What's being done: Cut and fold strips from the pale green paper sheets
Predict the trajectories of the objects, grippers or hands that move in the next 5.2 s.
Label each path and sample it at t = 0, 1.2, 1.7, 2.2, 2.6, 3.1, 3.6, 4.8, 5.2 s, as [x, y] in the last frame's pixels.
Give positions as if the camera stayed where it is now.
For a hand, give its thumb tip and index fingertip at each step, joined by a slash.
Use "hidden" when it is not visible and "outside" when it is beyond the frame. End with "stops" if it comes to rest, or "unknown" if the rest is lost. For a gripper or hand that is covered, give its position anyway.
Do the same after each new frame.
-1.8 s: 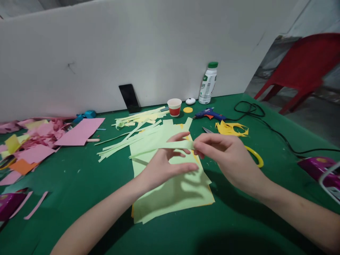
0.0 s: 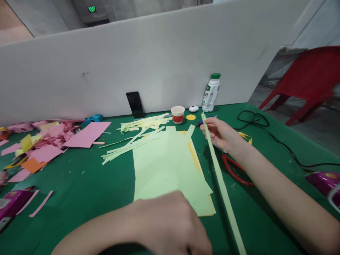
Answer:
long pale green paper strip: [222, 184] [184, 195] [179, 196] [184, 188] [189, 187] [186, 184] [182, 187] [188, 185] [187, 187]
left hand: [217, 247]/[184, 235] [175, 154]/[168, 171] [168, 159]/[164, 174] [171, 163]/[165, 176] [171, 164]/[168, 176] [169, 159]/[167, 170] [171, 162]/[167, 176] [171, 161]/[165, 174] [172, 164]/[168, 174]
right hand: [202, 122]/[206, 125] [195, 174]/[197, 181] [170, 157]/[177, 164] [172, 157]/[180, 164] [171, 160]/[179, 166] [171, 158]/[176, 165] [172, 156]/[176, 164] [173, 155]/[178, 162] [172, 158]/[176, 164]

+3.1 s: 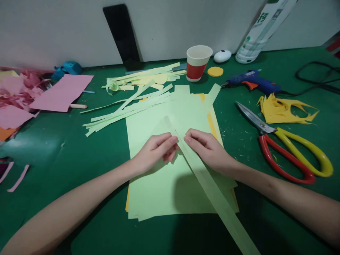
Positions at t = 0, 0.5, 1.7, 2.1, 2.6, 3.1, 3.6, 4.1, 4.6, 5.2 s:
long pale green paper strip: [208, 184] [200, 186] [211, 185] [209, 186] [197, 178] [197, 174] [194, 167] [205, 179] [198, 165] [195, 166]
left hand: [180, 139]/[176, 156] [181, 143]/[175, 163] [183, 144]/[172, 161] [185, 148]/[176, 161] [181, 143]/[176, 159] [183, 146]/[178, 161] [185, 145]/[180, 161] [186, 153]/[182, 167] [182, 146]/[176, 161] [184, 148]/[180, 163]
right hand: [183, 138]/[190, 148] [185, 134]/[191, 146] [187, 133]/[194, 146] [185, 139]/[192, 148] [185, 137]/[190, 146] [184, 138]/[193, 147] [186, 138]/[196, 148] [184, 141]/[196, 152] [185, 138]/[195, 148] [185, 138]/[194, 149]

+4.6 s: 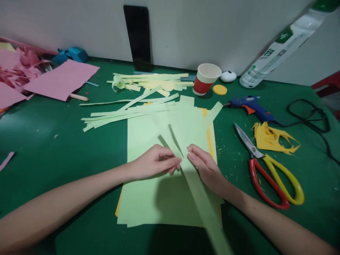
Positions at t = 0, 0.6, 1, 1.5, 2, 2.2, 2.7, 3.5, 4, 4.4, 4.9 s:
long pale green paper strip: [194, 181] [192, 182] [192, 182] [191, 179] [189, 178] [189, 178] [189, 172] [191, 177] [188, 163] stops
left hand: [182, 161]/[174, 174] [183, 163]/[177, 176] [184, 163]/[178, 177] [181, 159]/[172, 174] [183, 165]/[171, 178] [183, 160]/[176, 177] [183, 158]/[174, 174] [183, 166]/[177, 184] [183, 160]/[173, 178] stops
right hand: [185, 153]/[193, 164] [185, 152]/[193, 165] [188, 153]/[194, 166] [186, 154]/[193, 167] [186, 156]/[194, 169] [188, 153]/[193, 167] [186, 154]/[192, 167] [188, 156]/[194, 171] [189, 153]/[192, 166] [187, 154]/[190, 164] [188, 155]/[191, 166]

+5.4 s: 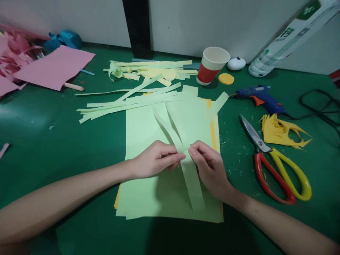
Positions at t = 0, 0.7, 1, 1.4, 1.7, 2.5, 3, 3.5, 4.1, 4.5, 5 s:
long pale green paper strip: [186, 152] [186, 149] [185, 147] [184, 144] [183, 141] [186, 139] [181, 135] [183, 137] [184, 135] [181, 132] [186, 127]
left hand: [185, 156]/[172, 173] [187, 157]/[174, 173] [185, 155]/[174, 170] [184, 152]/[175, 168] [184, 155]/[173, 171] [186, 152]/[175, 169] [186, 155]/[175, 171] [186, 152]/[175, 169] [187, 156]/[175, 171] [185, 157]/[174, 168] [183, 152]/[174, 164]
right hand: [188, 148]/[192, 161] [189, 147]/[195, 160] [188, 149]/[192, 160] [191, 145]/[194, 158] [189, 147]/[195, 160] [190, 145]/[197, 159] [187, 148]/[192, 159] [190, 147]/[194, 159] [190, 146]/[194, 160] [187, 148]/[190, 160] [186, 155]/[189, 166]

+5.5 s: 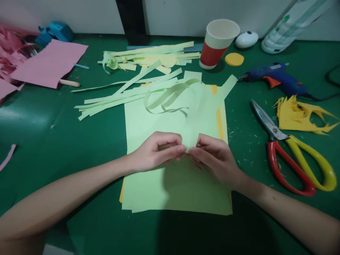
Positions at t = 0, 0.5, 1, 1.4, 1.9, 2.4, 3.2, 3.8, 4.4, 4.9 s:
long pale green paper strip: [192, 117] [191, 119] [187, 120] [191, 121] [187, 123] [187, 124] [187, 128] [178, 133] [180, 135] [181, 135]
left hand: [187, 148]/[179, 160] [188, 150]/[177, 160] [187, 148]/[174, 161] [187, 150]/[178, 160] [188, 152]/[182, 165] [188, 150]/[176, 162] [186, 153]/[187, 160] [185, 153]/[185, 163] [184, 155]/[193, 161] [183, 155]/[193, 164]
right hand: [188, 148]/[193, 158] [186, 151]/[199, 159] [190, 147]/[200, 161] [187, 150]/[196, 161] [190, 149]/[200, 162] [186, 150]/[195, 162] [185, 152]/[187, 163] [186, 150]/[200, 163] stops

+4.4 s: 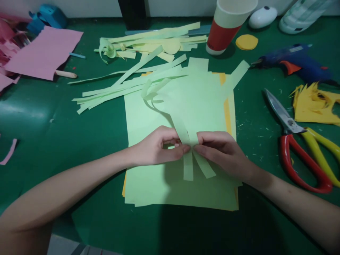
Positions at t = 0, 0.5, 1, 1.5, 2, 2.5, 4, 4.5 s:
long pale green paper strip: [184, 127] [185, 127] [186, 128] [188, 129] [189, 128] [187, 117] hidden [158, 64]
left hand: [189, 149]/[198, 155] [188, 149]/[198, 159] [188, 149]/[197, 161] [186, 152]/[193, 160] [186, 151]/[189, 161] [189, 147]/[180, 158] unknown
right hand: [191, 147]/[207, 158] [190, 145]/[205, 158] [189, 145]/[203, 158] [189, 147]/[204, 160] [190, 147]/[194, 161] [191, 150]/[189, 150] unknown

